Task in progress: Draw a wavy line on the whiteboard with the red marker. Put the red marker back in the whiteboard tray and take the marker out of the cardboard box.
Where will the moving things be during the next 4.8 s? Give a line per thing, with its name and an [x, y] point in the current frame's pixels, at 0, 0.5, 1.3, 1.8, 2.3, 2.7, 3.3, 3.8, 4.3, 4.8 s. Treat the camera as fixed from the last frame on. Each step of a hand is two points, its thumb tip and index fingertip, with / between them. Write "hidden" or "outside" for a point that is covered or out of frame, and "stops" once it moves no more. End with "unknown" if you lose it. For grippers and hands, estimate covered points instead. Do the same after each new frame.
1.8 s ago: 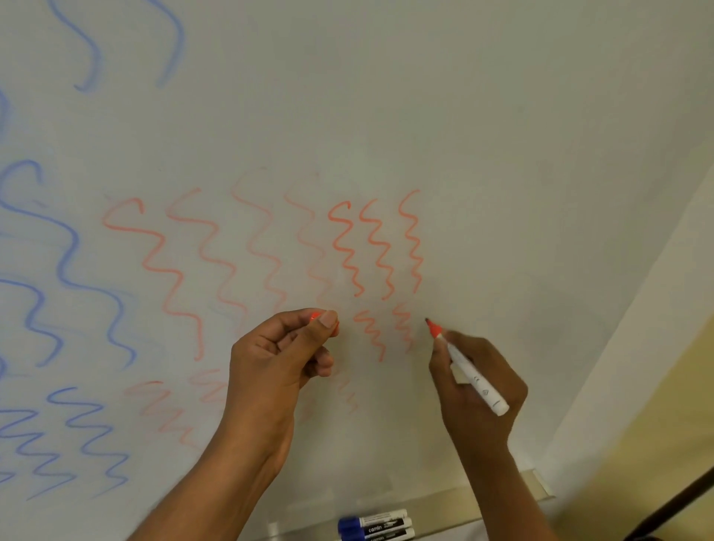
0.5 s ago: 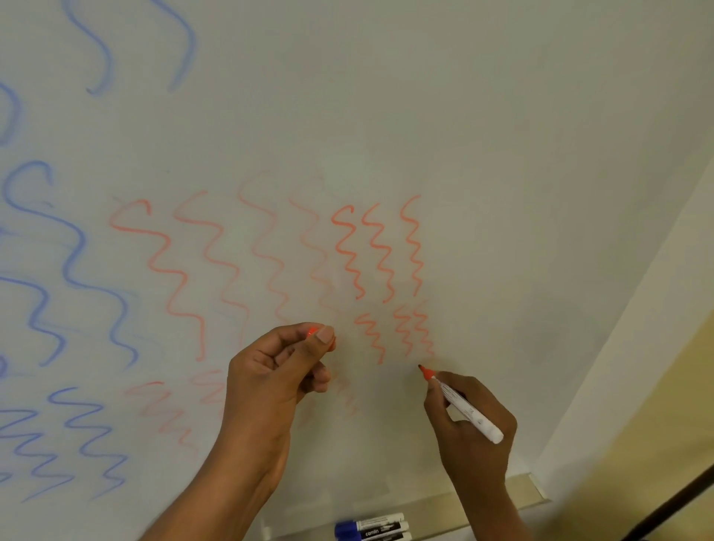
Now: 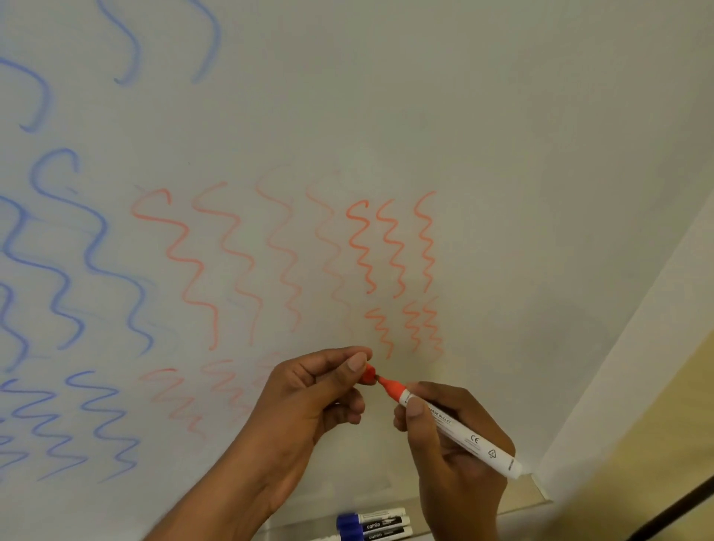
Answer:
red marker: [451, 427] [447, 431] [379, 426] [340, 439] [271, 485] [260, 536] [290, 530] [297, 536] [308, 534] [308, 534]
red marker cap: [366, 374] [371, 375] [337, 390] [315, 412] [237, 488] outside [266, 538] outside stops
left hand: [359, 363]/[373, 355] [366, 372]/[379, 357] [342, 397]/[349, 383] [321, 423]/[326, 409] [233, 497]/[238, 480] outside/[225, 536] [263, 530]/[254, 533] outside outside/[300, 521] outside
right hand: [425, 398]/[415, 379] [416, 400]/[414, 373] [358, 435]/[360, 412] [339, 441]/[326, 467] [320, 479]/[312, 483] [295, 529]/[299, 525] [321, 523]/[323, 518] [333, 528]/[332, 526] outside/[340, 527] outside

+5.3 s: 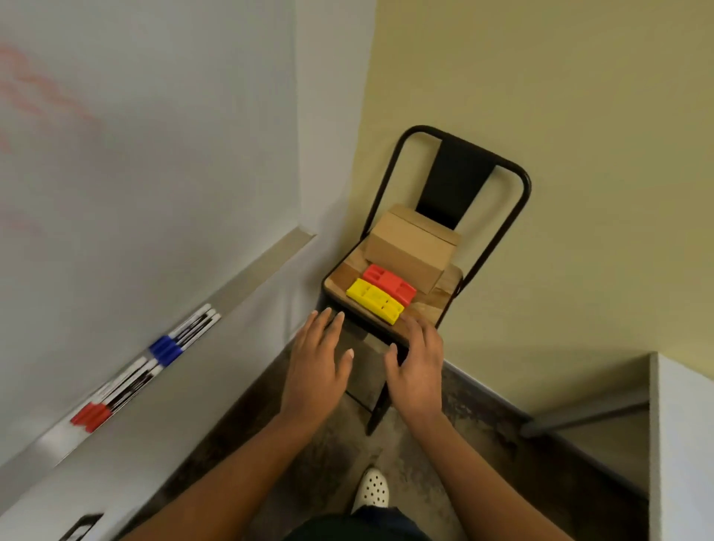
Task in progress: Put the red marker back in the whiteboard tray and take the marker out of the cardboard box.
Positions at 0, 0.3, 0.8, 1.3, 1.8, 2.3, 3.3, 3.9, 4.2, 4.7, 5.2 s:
left hand: [349, 346]/[337, 311] [392, 295]/[376, 264] [401, 231]/[389, 212] [390, 201]/[383, 199] [377, 181]/[376, 189] [405, 236]/[390, 210] [369, 201]/[360, 195] [379, 213]/[378, 203] [378, 197]/[375, 199] [382, 197]/[377, 200] [372, 188]/[379, 197]
right hand: [394, 344]/[403, 317] [440, 306]/[445, 279] [420, 256]/[434, 228] [415, 256]/[427, 227] [415, 248]/[414, 239] [408, 275]/[405, 273] [425, 240]/[435, 203] [390, 242]/[389, 247] [383, 249]/[394, 250] [395, 211]/[399, 227] [388, 209]/[387, 224]

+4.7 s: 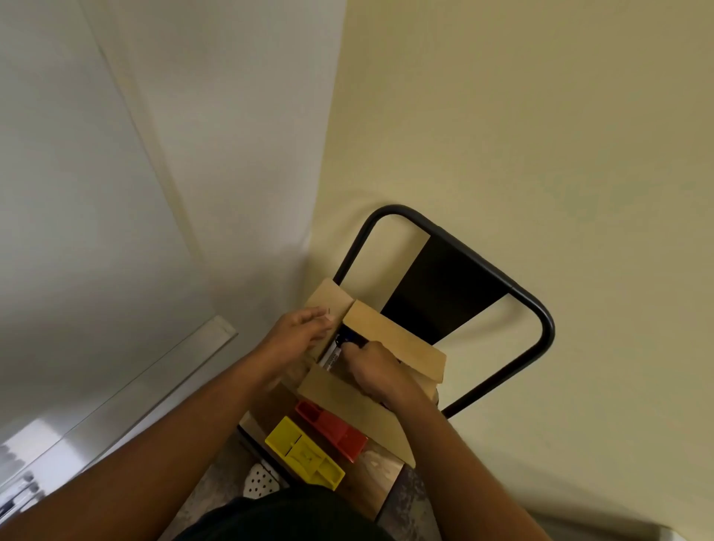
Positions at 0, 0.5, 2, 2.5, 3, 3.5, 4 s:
cardboard box: [374, 363] [367, 350] stops
black marker: hidden [311, 319] [321, 320] [281, 328] [244, 353] [253, 377] outside
blue marker: hidden hidden [331, 326] [295, 333] [257, 358] [265, 383] outside
black marker: hidden hidden hidden hidden hidden [349, 365] [230, 530]
left hand: [331, 319]/[327, 308] [316, 306]/[325, 318] [335, 320]/[344, 321] [300, 316]/[307, 315] [257, 341]/[269, 332] [267, 364]/[278, 355] outside/[166, 532]
right hand: [348, 341]/[350, 369] [337, 341]/[334, 358] [323, 356]/[327, 346] [334, 352]/[332, 360] [323, 348]/[333, 353] [351, 370]/[354, 387] outside

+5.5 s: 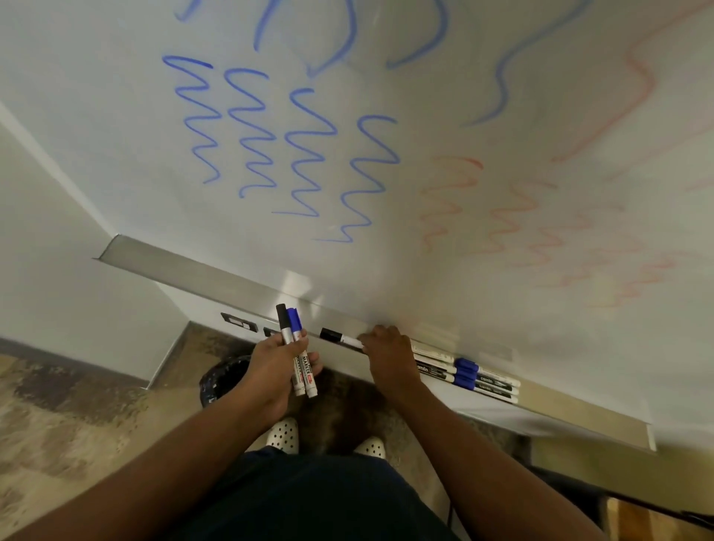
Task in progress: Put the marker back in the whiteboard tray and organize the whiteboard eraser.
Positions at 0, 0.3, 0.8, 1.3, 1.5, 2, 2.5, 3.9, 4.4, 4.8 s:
black marker: [290, 349] [305, 352] [319, 345] [285, 350] [283, 349] [332, 334] [359, 321] [362, 329] stops
blue marker: [302, 352] [317, 355] [334, 347] [349, 332] [349, 333] [360, 337] stops
left hand: [304, 340]/[308, 337] [319, 345]/[322, 340] [329, 332]/[339, 333] [286, 334]/[291, 332] [285, 337]/[285, 330] [331, 330]/[311, 312] [339, 307]/[330, 307] [497, 436]/[501, 403] outside outside
right hand: [374, 346]/[361, 339] [373, 351]/[360, 336] [334, 350]/[333, 337] [366, 341]/[354, 335] [368, 343]/[355, 328] [365, 352]/[363, 346] [388, 335]/[391, 329] [511, 451]/[524, 433] outside outside

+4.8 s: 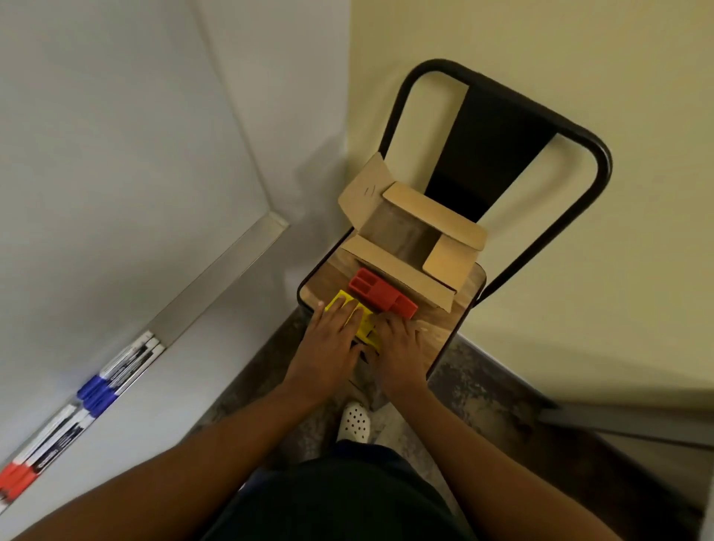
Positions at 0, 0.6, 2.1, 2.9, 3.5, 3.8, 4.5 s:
yellow whiteboard eraser: [354, 316] [348, 339] outside outside outside outside outside
red whiteboard eraser: [384, 293] [381, 291] outside outside outside outside outside
left hand: [360, 344]/[358, 308] [345, 359]/[343, 327] outside outside outside outside outside
right hand: [364, 353]/[372, 322] [364, 335]/[375, 310] outside outside outside outside outside

